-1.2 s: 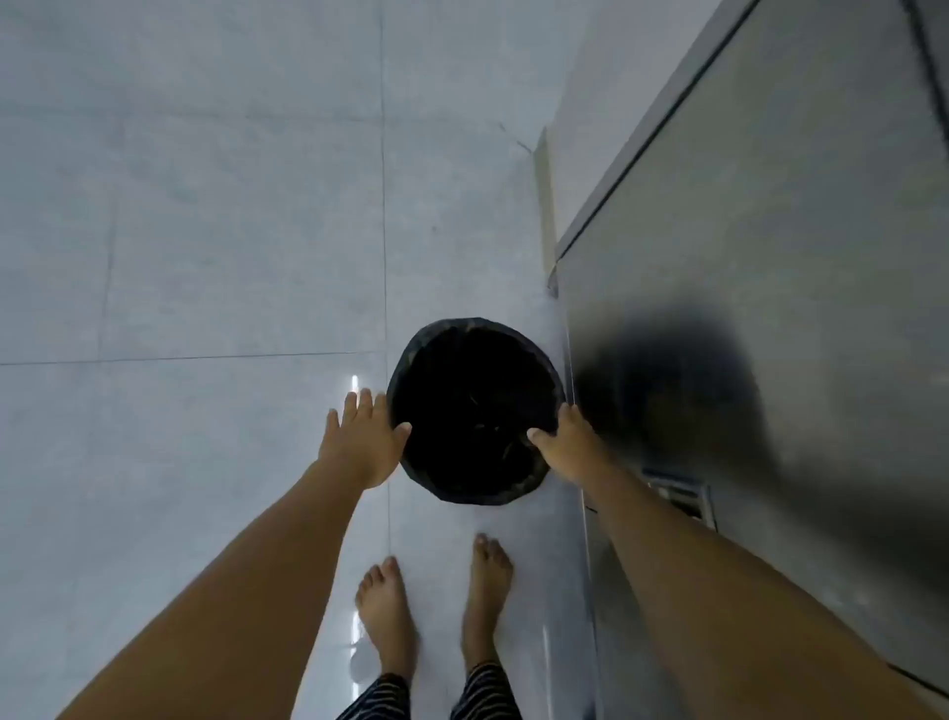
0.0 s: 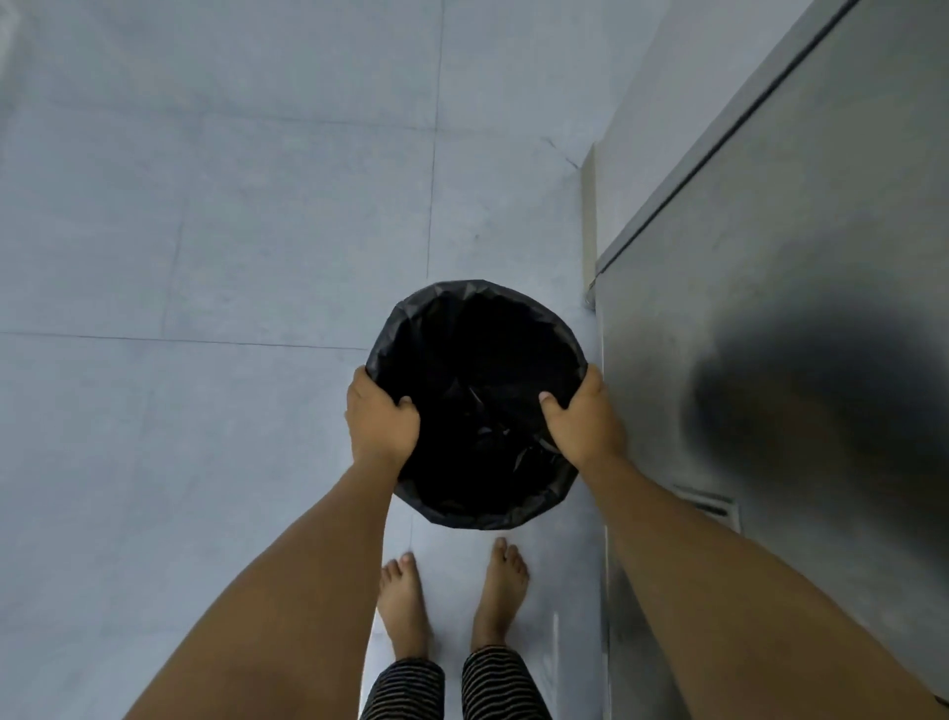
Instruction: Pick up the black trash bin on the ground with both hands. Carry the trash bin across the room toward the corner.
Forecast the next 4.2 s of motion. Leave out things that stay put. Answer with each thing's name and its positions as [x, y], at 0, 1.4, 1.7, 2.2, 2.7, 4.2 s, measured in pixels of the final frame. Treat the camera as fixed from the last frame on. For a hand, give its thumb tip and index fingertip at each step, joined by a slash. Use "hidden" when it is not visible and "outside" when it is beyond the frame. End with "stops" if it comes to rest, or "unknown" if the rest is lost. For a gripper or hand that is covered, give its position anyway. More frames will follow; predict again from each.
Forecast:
black trash bin with bag liner: [477, 404] outside outside outside outside outside
left hand: [403, 400]/[377, 375] outside outside outside outside outside
right hand: [542, 389]/[585, 366] outside outside outside outside outside

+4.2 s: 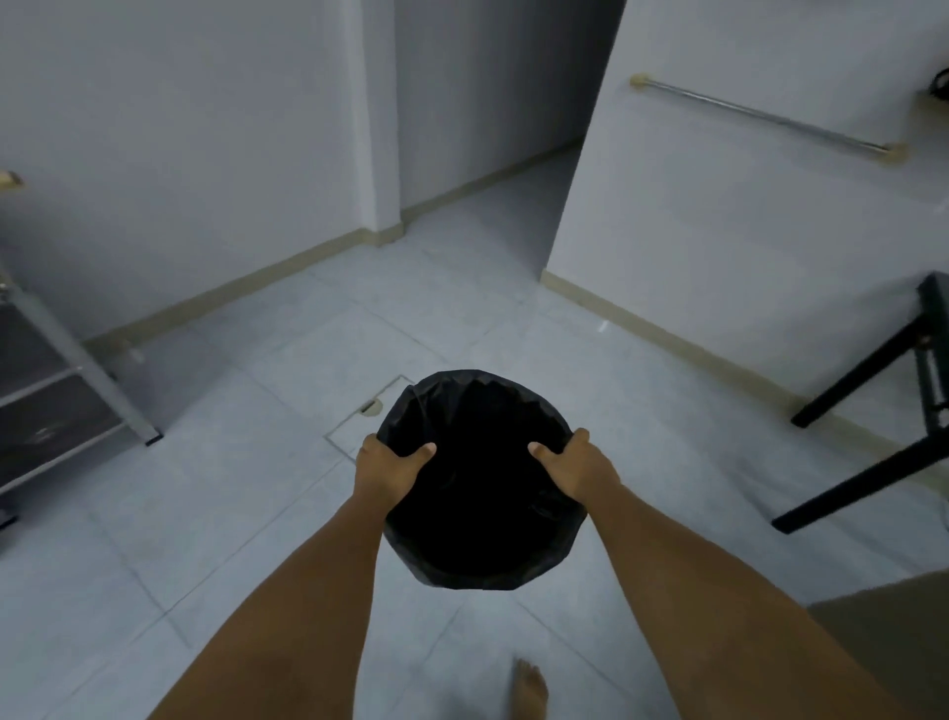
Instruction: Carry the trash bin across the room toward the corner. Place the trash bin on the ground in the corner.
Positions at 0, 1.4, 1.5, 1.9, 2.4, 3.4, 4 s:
black trash bin with bag liner: [480, 480] [350, 308] [336, 295] [297, 255] [238, 247] [199, 343] [201, 343]
left hand: [440, 439]/[390, 445] [302, 297]/[267, 328] [290, 283]/[255, 316] [255, 248]/[224, 278] [197, 234]/[171, 272] [168, 341]/[149, 362] [172, 352]/[151, 360]
right hand: [531, 442]/[575, 439] [364, 269]/[386, 267] [351, 258]/[373, 257] [306, 221]/[326, 219] [246, 218]/[270, 219] [213, 323]/[230, 320] [225, 329]/[231, 316]

